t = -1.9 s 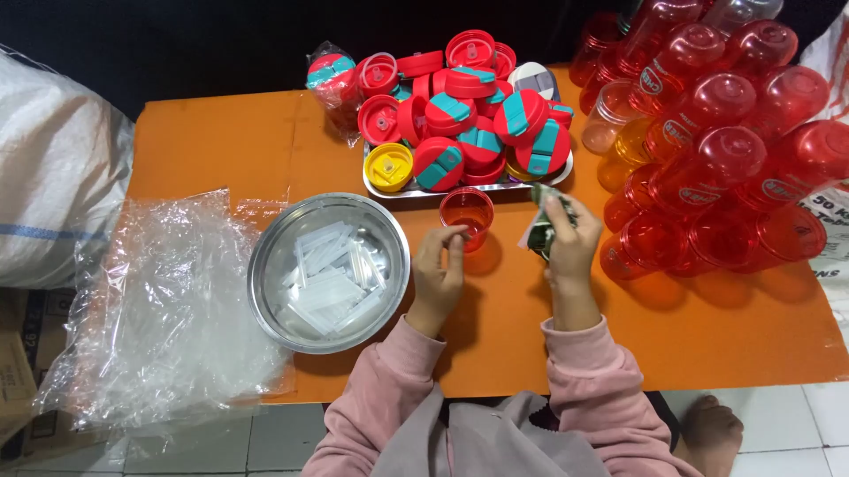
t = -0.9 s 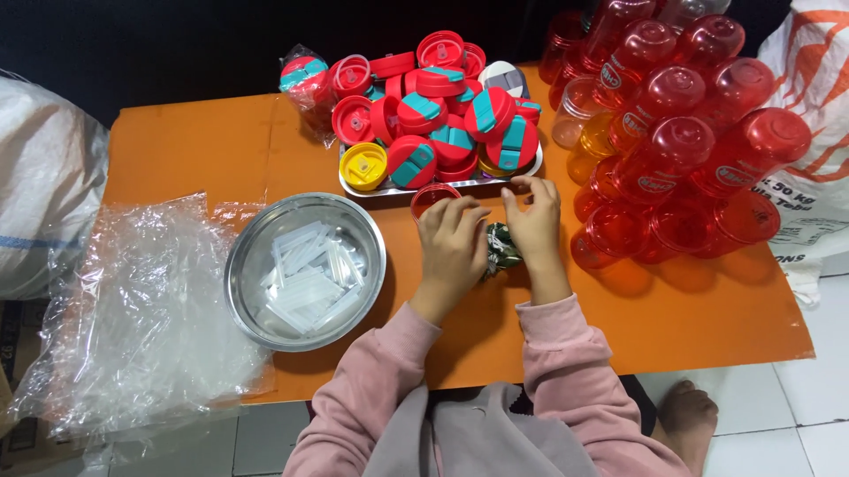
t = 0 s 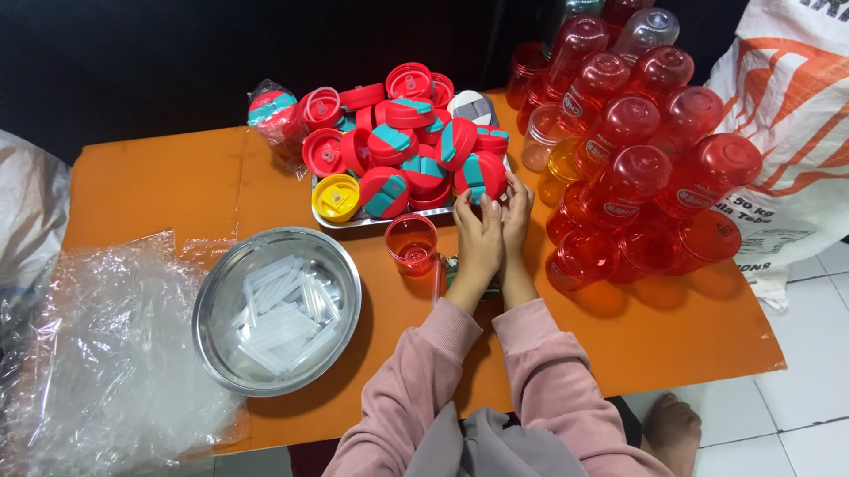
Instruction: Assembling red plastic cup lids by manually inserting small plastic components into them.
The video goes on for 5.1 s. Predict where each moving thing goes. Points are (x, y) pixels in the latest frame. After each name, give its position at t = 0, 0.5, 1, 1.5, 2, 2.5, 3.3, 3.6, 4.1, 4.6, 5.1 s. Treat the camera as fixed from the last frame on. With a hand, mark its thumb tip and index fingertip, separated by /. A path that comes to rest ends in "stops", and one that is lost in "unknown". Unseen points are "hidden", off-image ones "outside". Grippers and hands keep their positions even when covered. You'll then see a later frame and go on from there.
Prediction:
red cup lid with teal flap: (482, 178) (492, 195) (509, 191) (518, 193) (404, 215) (369, 234) (371, 241) (368, 242) (378, 246) (372, 257) (364, 259)
green patterned cloth: (454, 270) (454, 270) (454, 270) (454, 270) (454, 270) (447, 281) (399, 235) (386, 226) (373, 242) (381, 241) (371, 255)
red cup lid with teal flap: (456, 143) (459, 171) stops
left hand: (496, 204)/(470, 191) (502, 216)/(462, 198) (494, 206)/(466, 195) (499, 212)/(488, 202) (382, 218)/(393, 185) (326, 233)/(366, 209) (327, 237)/(364, 215) (329, 237)/(360, 218) (332, 250)/(362, 215) (330, 260)/(363, 214) (316, 244)/(367, 215)
right hand: (485, 197)/(510, 172) (485, 210)/(515, 181) (493, 206)/(504, 188) (501, 209)/(509, 197) (429, 266)/(422, 255) (451, 288)/(466, 249) (436, 213)/(435, 219) (404, 230)/(414, 197) (398, 239)/(388, 224) (398, 251)/(385, 244) (385, 264)/(387, 253)

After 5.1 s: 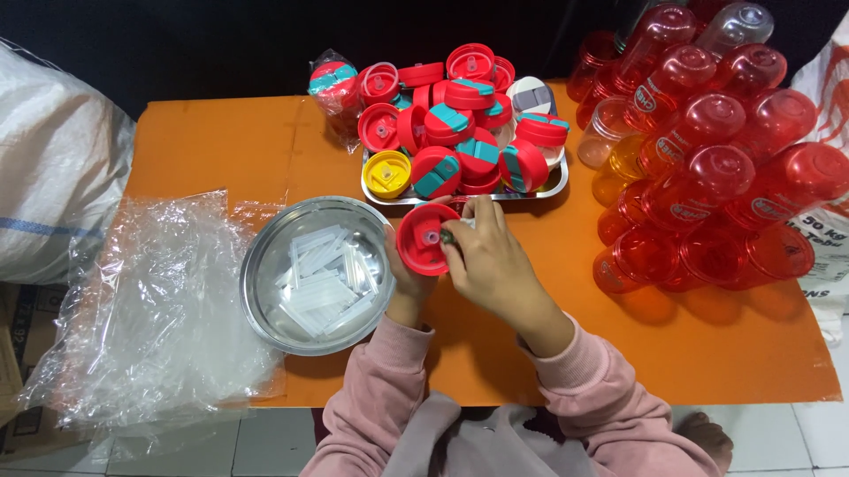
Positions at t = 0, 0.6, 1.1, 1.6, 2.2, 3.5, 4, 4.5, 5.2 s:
red cup lid with teal flap: (428, 238) (432, 237) (436, 240) (452, 252) (446, 243) (446, 241) (456, 249) stops
green patterned cloth: (458, 232) (459, 245) (481, 235) (462, 236) (466, 252) (465, 250) (457, 248) stops
left hand: (378, 219)/(430, 196) (394, 217)/(429, 200) (398, 218)/(443, 203) (413, 225)/(473, 226) (402, 215)/(453, 218) (398, 227)/(445, 211) (411, 230)/(468, 219) stops
right hand: (447, 246)/(449, 235) (463, 251)/(455, 242) (479, 237)/(470, 226) (476, 238)/(456, 239) (473, 265)/(473, 254) (484, 257)/(467, 241) (449, 251)/(442, 238) (447, 258)/(445, 252) (458, 275)/(446, 267)

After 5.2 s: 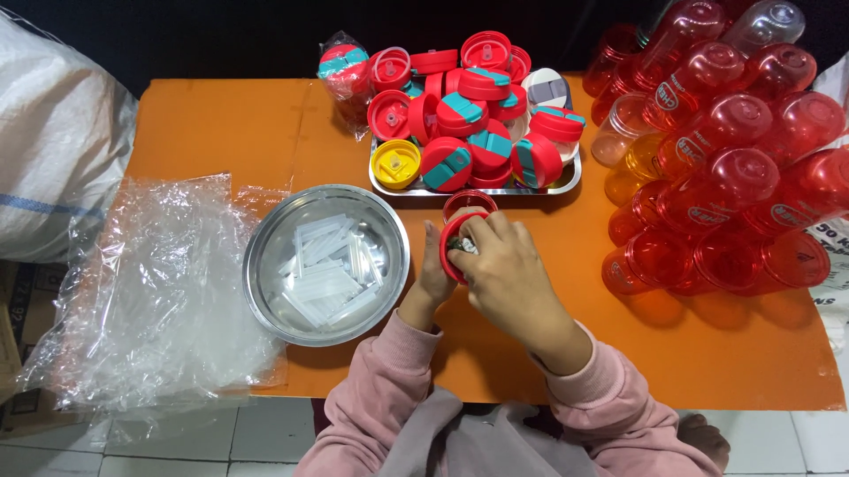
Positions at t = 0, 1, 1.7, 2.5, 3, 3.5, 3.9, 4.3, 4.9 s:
red cup lid with teal flap: (464, 245) (464, 245) (445, 224) (438, 229) (439, 229) (441, 225) (427, 232) (429, 235) (434, 228)
green patterned cloth: (463, 245) (466, 262) (462, 250) (457, 271) (467, 254) (460, 262) (450, 270) stops
left hand: (418, 220)/(479, 215) (422, 212)/(481, 212) (387, 216)/(435, 197) (376, 207)/(425, 193) (377, 216)/(424, 199) (384, 227)/(414, 183) (379, 214)/(426, 197) (374, 216)/(422, 197) (378, 202)/(439, 194)
right hand: (466, 270)/(454, 260) (480, 273)/(460, 247) (474, 262)/(461, 249) (451, 275)/(439, 262) (469, 248)/(453, 249) (453, 266)/(443, 253) (443, 276)/(438, 265) (440, 280)/(437, 264) (460, 286)/(439, 261)

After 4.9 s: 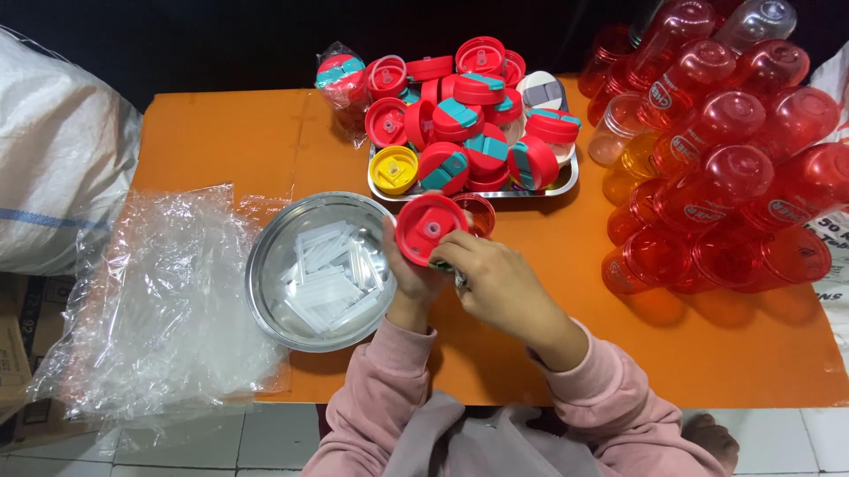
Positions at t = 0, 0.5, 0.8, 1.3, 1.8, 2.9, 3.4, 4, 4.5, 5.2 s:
red cup lid with teal flap: (431, 229) (423, 230) (446, 235) (432, 223) (439, 229) (452, 246) (459, 252) (433, 241) (430, 230) (438, 230)
green patterned cloth: (448, 270) (448, 270) (459, 275) (455, 263) (467, 256) (490, 235) (479, 238) (460, 270) (503, 257) (470, 259)
left hand: (376, 205)/(435, 196) (379, 226)/(419, 191) (401, 222)/(433, 192) (400, 232)/(429, 191) (390, 235)/(426, 196) (413, 246)/(443, 204) (427, 255)/(433, 200) (449, 260)/(418, 195) (465, 259)/(406, 192) (478, 246)/(419, 193)
right hand: (460, 286)/(438, 261) (454, 273)/(434, 263) (469, 283)/(452, 271) (470, 269)/(447, 259) (481, 255)/(466, 258) (482, 224)/(484, 230) (466, 221)/(473, 230) (453, 269)/(462, 267) (479, 240)/(475, 231) (457, 256)/(446, 254)

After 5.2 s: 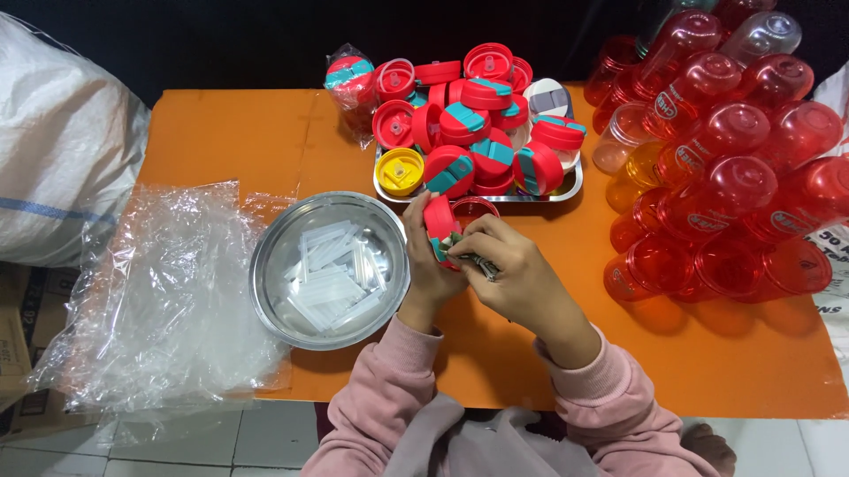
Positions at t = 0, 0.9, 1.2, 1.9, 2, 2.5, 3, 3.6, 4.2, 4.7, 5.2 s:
red cup lid with teal flap: (443, 232) (461, 236) (441, 202) (436, 214) (447, 217) (439, 216) (447, 230) (448, 238) (448, 245) (448, 242) (453, 239)
green patterned cloth: (475, 261) (495, 264) (483, 245) (472, 263) (471, 263) (464, 266) (458, 284) (466, 277) (467, 278) (462, 276) (460, 246)
left hand: (482, 249)/(425, 194) (494, 243)/(458, 210) (434, 226)/(407, 184) (421, 241)/(414, 182) (434, 248)/(436, 187) (419, 244)/(425, 185) (430, 254)/(438, 196) (447, 261)/(444, 204) (444, 267)/(453, 210) (433, 272)/(452, 210) (455, 290)/(441, 192)
right hand: (462, 258)/(451, 255) (465, 251)/(462, 243) (456, 234)/(451, 239) (452, 246)/(449, 256) (454, 244)/(456, 248) (444, 257)/(440, 254) (449, 258)/(442, 246) (477, 245)/(453, 240) (466, 261)/(460, 229) (450, 271)/(450, 239) (463, 263)/(451, 249)

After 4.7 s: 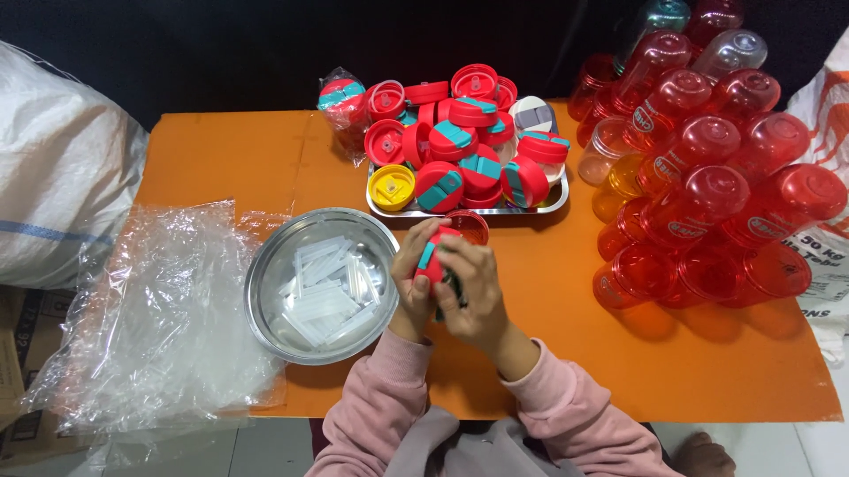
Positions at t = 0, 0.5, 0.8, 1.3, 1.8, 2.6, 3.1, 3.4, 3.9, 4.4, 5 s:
red cup lid with teal flap: (436, 256) (441, 253) (440, 250) (435, 248) (445, 244) (424, 251) (406, 258) (405, 254) (420, 244) (439, 251) (438, 250)
green patterned cloth: (450, 289) (447, 260) (447, 263) (446, 267) (445, 272) (438, 259) (431, 269) (443, 273) (494, 252) (494, 278) (478, 262)
left hand: (422, 286)/(439, 225) (444, 303)/(429, 208) (437, 303)/(433, 216) (426, 282)/(432, 217) (414, 274)/(452, 221) (388, 260)/(433, 234) (361, 250)/(411, 246) (362, 247)/(410, 239) (370, 240)/(416, 227) (397, 268)/(429, 220) (417, 286)/(429, 224)
right hand: (438, 284)/(437, 253) (451, 276)/(439, 263) (454, 273)/(434, 266) (453, 274)/(435, 269) (456, 276)/(427, 277) (453, 273)/(437, 254) (444, 282)/(428, 265) (446, 278)/(439, 255) (492, 262)/(468, 258) (488, 260)/(497, 254) (470, 257)/(465, 246)

